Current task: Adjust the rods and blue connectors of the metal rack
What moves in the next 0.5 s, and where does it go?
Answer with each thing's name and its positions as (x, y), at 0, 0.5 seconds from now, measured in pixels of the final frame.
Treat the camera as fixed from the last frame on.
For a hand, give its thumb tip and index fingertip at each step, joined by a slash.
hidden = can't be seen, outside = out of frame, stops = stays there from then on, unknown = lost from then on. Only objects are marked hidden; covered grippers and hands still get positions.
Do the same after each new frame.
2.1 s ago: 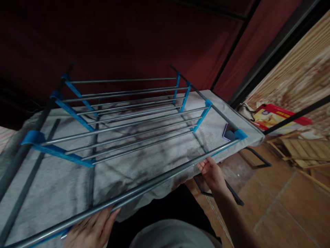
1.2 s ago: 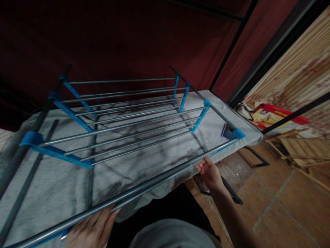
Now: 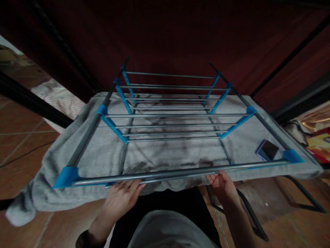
right hand: (216, 169)/(216, 168) (195, 176)/(196, 176)

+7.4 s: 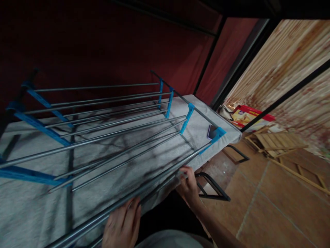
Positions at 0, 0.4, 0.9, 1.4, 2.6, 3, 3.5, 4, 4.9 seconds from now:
left hand: (134, 216)/(141, 204) (163, 178)/(164, 172) (166, 176)/(168, 172) (165, 177)/(167, 172) (127, 226)/(137, 210) (106, 243)/(109, 228) outside outside outside/(67, 247)
right hand: (183, 177)/(181, 171) (201, 156)/(201, 149) (200, 154)/(199, 153) (198, 155)/(197, 155) (195, 160)/(196, 154) (194, 167)/(197, 159) (152, 197)/(145, 195) (158, 193)/(146, 195) (143, 202)/(132, 206)

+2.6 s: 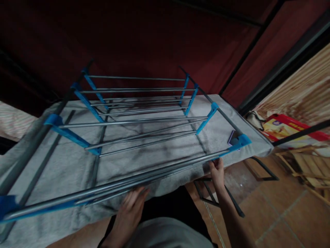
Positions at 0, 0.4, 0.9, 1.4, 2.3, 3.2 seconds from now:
left hand: (140, 202)/(149, 192) (122, 209)/(126, 198) (93, 213)/(82, 208) (94, 209)/(94, 202) (95, 205)/(97, 201) (97, 203)/(98, 200)
right hand: (211, 163)/(213, 157) (208, 169)/(213, 162) (163, 185)/(157, 181) (168, 183)/(157, 181) (155, 187)/(145, 187) (152, 188)/(144, 186)

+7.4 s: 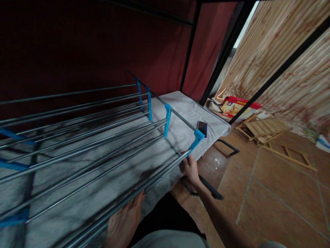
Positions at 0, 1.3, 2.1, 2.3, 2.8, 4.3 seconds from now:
left hand: (139, 198)/(143, 189) (140, 196)/(142, 189) (141, 197)/(144, 188) (140, 196)/(144, 189) (141, 196)/(145, 192) (140, 207)/(138, 203)

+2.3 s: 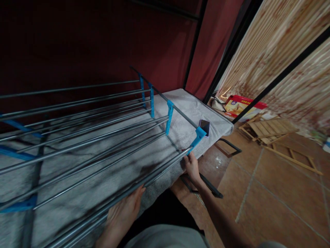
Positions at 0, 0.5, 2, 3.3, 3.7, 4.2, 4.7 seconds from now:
metal rack with blue connectors: (110, 145) (108, 146) (113, 148) (100, 144) stops
left hand: (141, 189)/(144, 183) (141, 190)/(145, 186) (140, 201)/(138, 196) (141, 180)/(152, 165) stops
right hand: (185, 156)/(183, 155) (185, 157)/(184, 153) (184, 158)/(185, 155) (190, 146)/(192, 139) stops

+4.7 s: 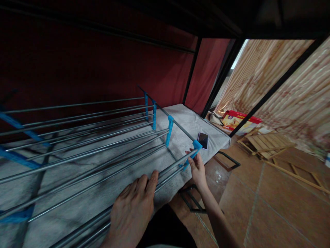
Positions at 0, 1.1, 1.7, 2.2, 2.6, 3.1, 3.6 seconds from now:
metal rack with blue connectors: (110, 154) (110, 163) (104, 165) (100, 167) stops
left hand: (143, 187)/(155, 173) outside/(117, 244) outside outside outside outside outside
right hand: (189, 158)/(190, 152) (165, 200)/(160, 192) (155, 205)/(143, 210) (155, 202)/(139, 210) (161, 202)/(142, 207) stops

